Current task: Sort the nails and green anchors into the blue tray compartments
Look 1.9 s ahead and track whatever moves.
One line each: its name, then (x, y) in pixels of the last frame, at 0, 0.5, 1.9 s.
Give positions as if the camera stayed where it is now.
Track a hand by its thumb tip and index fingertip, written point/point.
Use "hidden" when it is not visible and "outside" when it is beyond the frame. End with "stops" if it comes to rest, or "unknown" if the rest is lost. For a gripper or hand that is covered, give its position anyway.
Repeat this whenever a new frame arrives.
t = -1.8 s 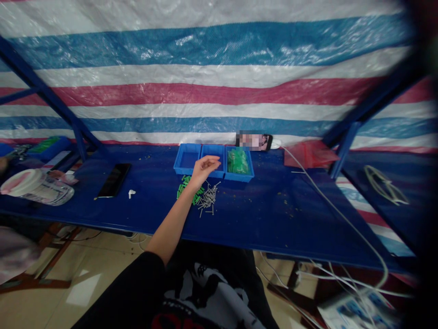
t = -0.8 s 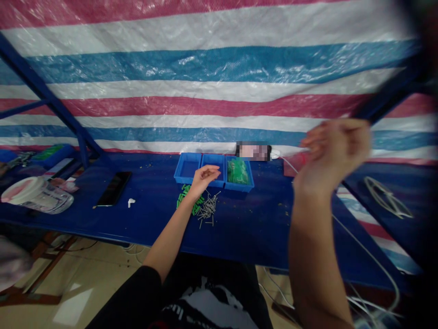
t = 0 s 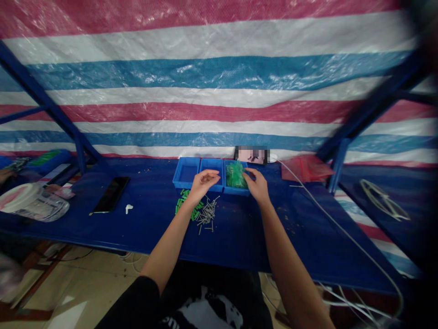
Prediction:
right hand: (244, 173)/(244, 169) (247, 172)/(248, 167) (223, 198)/(222, 201)

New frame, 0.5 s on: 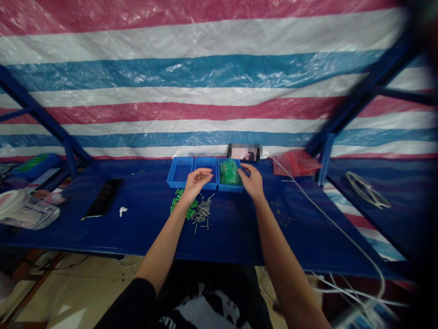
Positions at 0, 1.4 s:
right hand: (239, 169)/(240, 165) (218, 196)/(216, 198)

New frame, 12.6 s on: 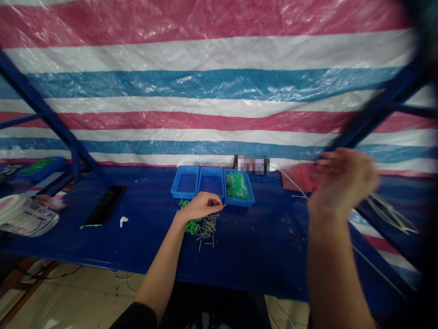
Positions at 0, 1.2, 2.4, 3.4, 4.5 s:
silver nail: (223, 206) (208, 191) (208, 191) hidden hidden
silver nail: hidden hidden (214, 216) (209, 185) (208, 190)
left hand: (223, 207)/(222, 209) (220, 212)/(217, 210) (215, 218)/(214, 219) (209, 181)/(208, 184) (211, 232)/(219, 228)
right hand: (341, 153)/(329, 152) (247, 181)/(245, 178) stops

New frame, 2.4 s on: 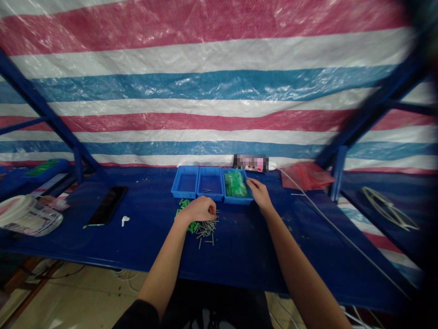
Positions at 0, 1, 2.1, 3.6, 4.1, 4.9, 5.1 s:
silver nail: (215, 215) (209, 184) (208, 190) hidden hidden hidden hidden
silver nail: hidden hidden hidden (214, 184) (210, 187) (207, 190) hidden
left hand: (216, 217)/(214, 218) (209, 181)/(208, 184) (212, 231)/(220, 227) (211, 186)/(213, 187) (207, 188)/(207, 189) (216, 210)/(216, 211) (213, 210)/(212, 212)

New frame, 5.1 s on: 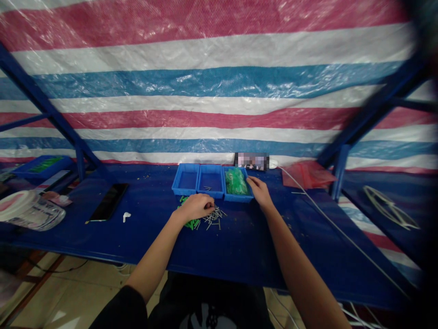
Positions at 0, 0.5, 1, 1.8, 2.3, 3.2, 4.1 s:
left hand: (213, 208)/(212, 209) (213, 206)/(212, 209) (214, 206)/(212, 208) (212, 189)/(213, 189) (204, 185)/(206, 184) (211, 205)/(211, 205) (215, 203)/(215, 205)

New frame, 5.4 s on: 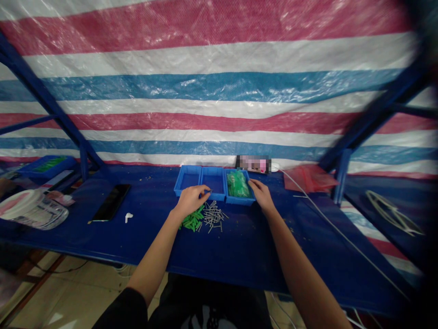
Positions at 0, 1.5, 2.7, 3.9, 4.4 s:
silver nail: hidden (216, 204) (213, 187) (210, 190) (210, 190)
left hand: (209, 194)/(210, 192) (216, 203)/(215, 206) (210, 185)/(209, 186) (222, 212)/(222, 212) (221, 210)/(220, 212)

